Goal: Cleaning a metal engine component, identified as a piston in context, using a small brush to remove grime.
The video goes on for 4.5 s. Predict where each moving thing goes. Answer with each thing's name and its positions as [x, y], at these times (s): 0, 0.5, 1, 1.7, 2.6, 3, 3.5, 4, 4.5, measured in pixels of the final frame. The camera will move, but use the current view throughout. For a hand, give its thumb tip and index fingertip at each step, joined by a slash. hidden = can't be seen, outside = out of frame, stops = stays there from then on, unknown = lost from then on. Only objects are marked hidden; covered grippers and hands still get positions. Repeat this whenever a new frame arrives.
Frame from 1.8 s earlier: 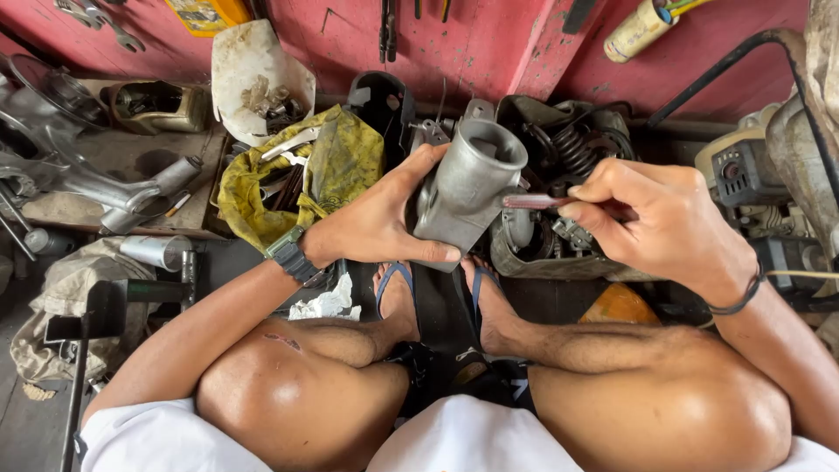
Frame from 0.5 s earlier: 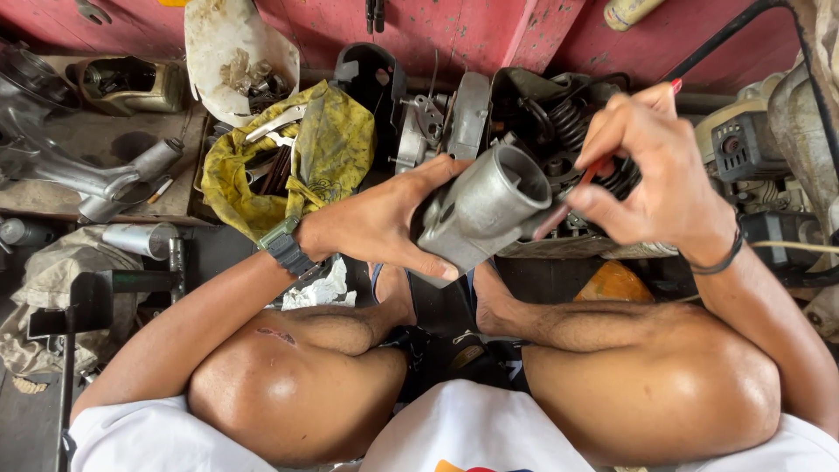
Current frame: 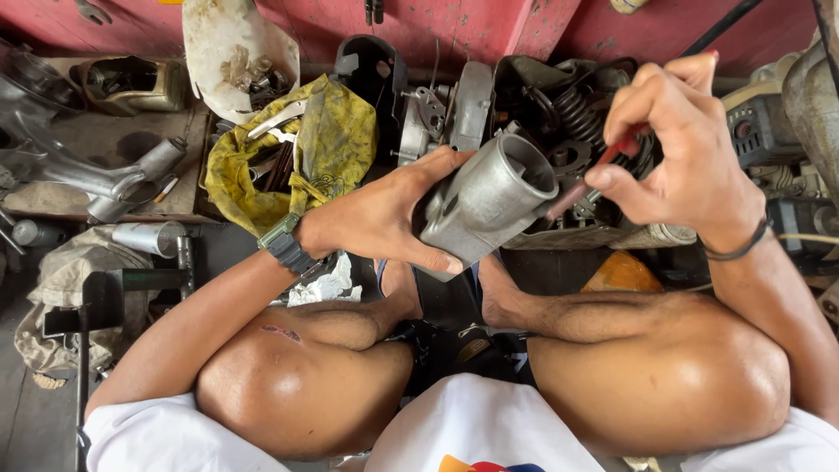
gray metal engine housing with tube neck: [482, 205] [485, 201] [482, 202] [482, 188] [484, 191] [485, 196] [506, 215] [516, 213] [523, 175]
red toothbrush: [616, 148] [610, 155] [596, 173] [645, 155] [598, 147] [626, 137] [605, 141] [601, 156] [590, 127]
left hand: [451, 270]/[483, 161] [454, 272]/[489, 158] [451, 271]/[484, 163] [455, 261]/[475, 146] [456, 266]/[496, 160] [458, 268]/[496, 170] [465, 287]/[521, 213] [457, 281]/[492, 228] [526, 214]/[527, 124]
right hand: [581, 171]/[618, 139] [566, 185]/[607, 153] [543, 204]/[589, 173] [561, 170]/[646, 151] [575, 153]/[604, 135] [596, 143]/[637, 122] [591, 186]/[527, 132] [560, 205]/[543, 100] [523, 165]/[550, 73]

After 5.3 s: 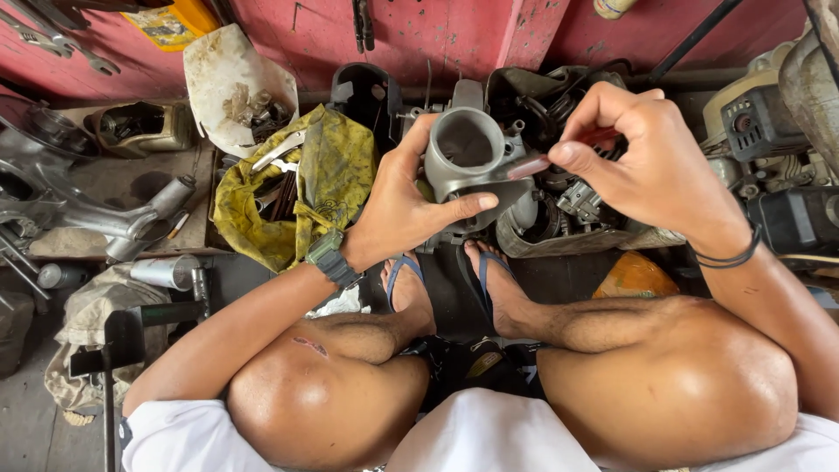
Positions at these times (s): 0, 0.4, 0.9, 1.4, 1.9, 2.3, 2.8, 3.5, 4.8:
gray metal engine housing with tube neck: [475, 168] [464, 166] [471, 181] [476, 188] [475, 188] [478, 192] [480, 193] [479, 195] [483, 214]
red toothbrush: [583, 146] [579, 140] [549, 153] [554, 153] [558, 148] [546, 158] [540, 154] [527, 153] [587, 148]
left hand: [489, 204]/[468, 129] [488, 195]/[458, 124] [497, 186]/[466, 134] [489, 175]/[465, 130] [488, 172]/[466, 128] [498, 180]/[471, 134] [494, 176]/[466, 146] [495, 174]/[475, 148] [490, 197]/[494, 148]
right hand: [553, 155]/[571, 151] [535, 167]/[565, 154] [505, 166]/[543, 154] [518, 157]/[547, 153] [517, 150]/[555, 147] [503, 162]/[539, 154] [503, 152]/[527, 147] [494, 156]/[518, 147] [555, 161]/[586, 154]

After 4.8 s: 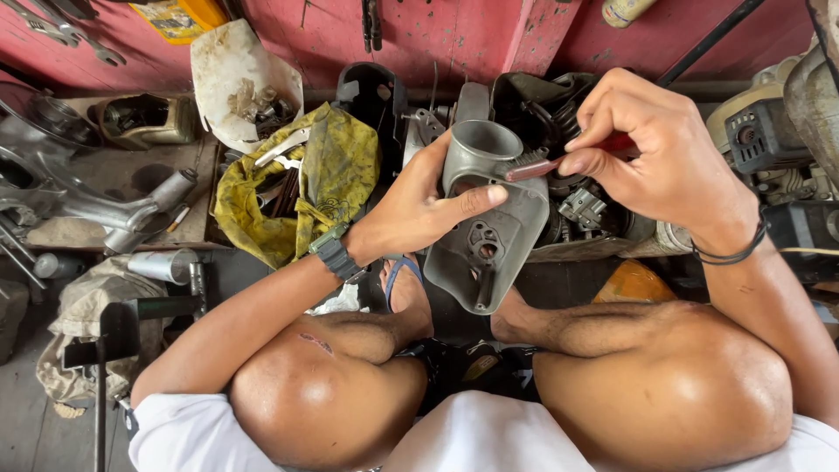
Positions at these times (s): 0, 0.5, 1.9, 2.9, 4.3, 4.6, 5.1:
gray metal engine housing with tube neck: [488, 214] [490, 198] [471, 169] [474, 181] stops
red toothbrush: [593, 151] [561, 151] [589, 139] [609, 144] [609, 148] [609, 150] [594, 169]
left hand: [496, 197]/[501, 149] [504, 177]/[489, 135] [480, 165]/[456, 116] [483, 212]/[471, 133] [488, 224]/[469, 134] [487, 216]/[465, 130] [489, 214]/[470, 132]
right hand: [560, 163]/[591, 157] [531, 149]/[562, 145] [579, 146]/[587, 139] [586, 165]/[603, 154] [583, 168]/[607, 159] [582, 173]/[611, 162] [567, 193]/[594, 181]

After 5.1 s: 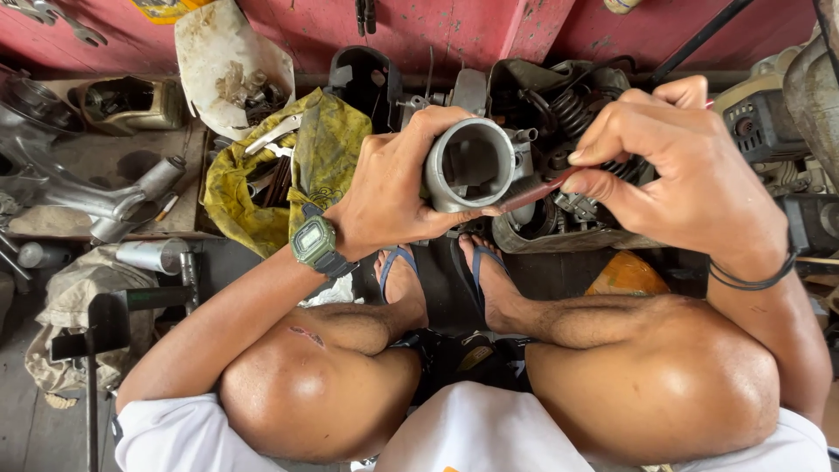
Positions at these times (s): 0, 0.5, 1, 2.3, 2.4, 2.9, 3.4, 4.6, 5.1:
gray metal engine housing with tube neck: [473, 168] [481, 156] [475, 144] [472, 128] [476, 127] [508, 139] [508, 155] [493, 135] [492, 136]
red toothbrush: [596, 160] [590, 155] [609, 142] [635, 118] [633, 117] [592, 136] [610, 126] [625, 128] [631, 138]
left hand: [488, 206]/[469, 120] [487, 189]/[468, 105] [491, 183]/[462, 94] [512, 173]/[448, 74] [516, 176]/[456, 74] [538, 199]/[490, 84] [517, 242]/[503, 70] [502, 199]/[471, 58] [505, 204]/[478, 55]
right hand: [569, 184]/[597, 172] [558, 180]/[584, 168] [569, 160]/[593, 149] [580, 127]/[620, 132] [584, 131]/[623, 126] [554, 148]/[569, 101] [575, 133]/[578, 102] [571, 147]/[604, 130] [581, 149]/[613, 148]

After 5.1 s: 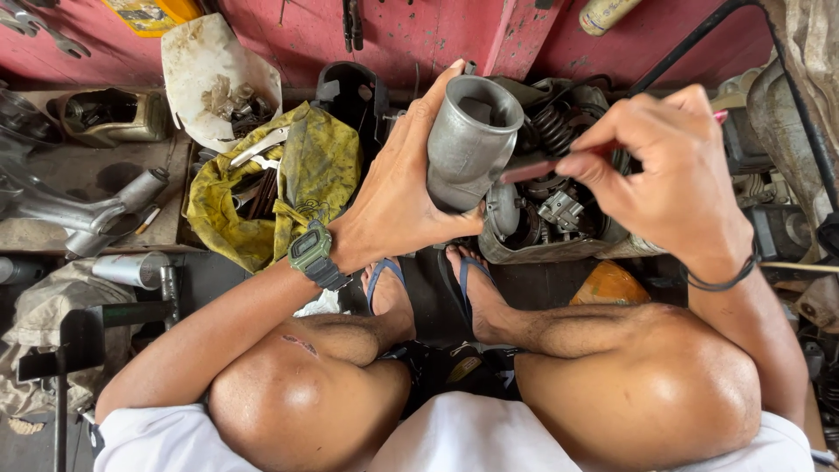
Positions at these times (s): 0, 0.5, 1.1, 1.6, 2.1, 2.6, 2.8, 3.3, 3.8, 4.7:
gray metal engine housing with tube neck: [471, 147] [478, 154] [507, 191] [508, 193] [508, 183] [504, 177] [499, 175] [488, 176] [490, 182] [499, 193]
red toothbrush: [600, 149] [602, 159] [609, 175] [649, 158] [623, 171] [631, 160] [640, 147] [607, 152] [589, 159] [591, 169]
left hand: [484, 213]/[455, 70] [477, 221]/[467, 76] [480, 258]/[517, 116] [481, 262]/[515, 117] [487, 254]/[507, 110] [484, 255]/[498, 109] [492, 248]/[490, 106] [484, 244]/[482, 116] [481, 253]/[483, 122] [485, 261]/[495, 139]
right hand: [555, 160]/[584, 159] [557, 174]/[584, 166] [593, 152]/[605, 161] [646, 110]/[645, 104] [603, 129]/[604, 131] [607, 128]/[603, 134] [630, 110]/[624, 111] [574, 117]/[577, 123] [536, 121]/[545, 140] [561, 132]/[561, 137]

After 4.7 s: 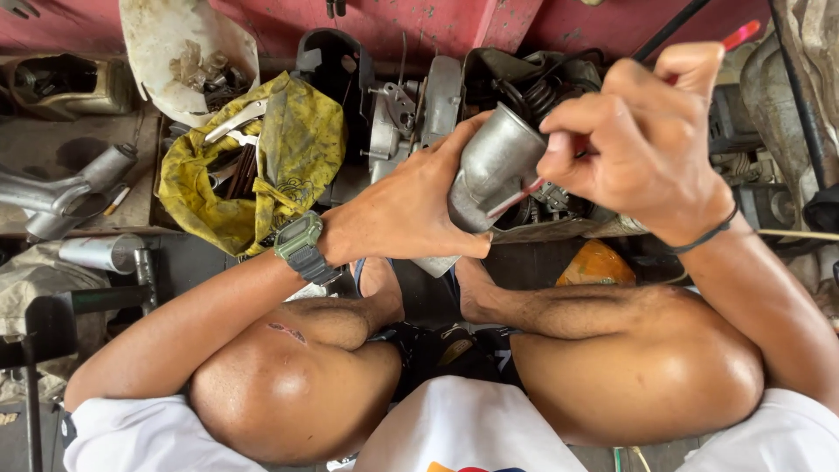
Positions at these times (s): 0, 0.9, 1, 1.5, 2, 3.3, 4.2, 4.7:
red toothbrush: [590, 147] [589, 149] [615, 126] [592, 143] [638, 120] [614, 142] [611, 136] [637, 114]
right hand: [559, 107]/[559, 112] [560, 111]/[558, 115] [583, 85]/[587, 78] [573, 104]/[561, 107] [628, 79]/[622, 84] [590, 109]/[576, 112] [591, 101]/[579, 103] [630, 73]/[622, 79]

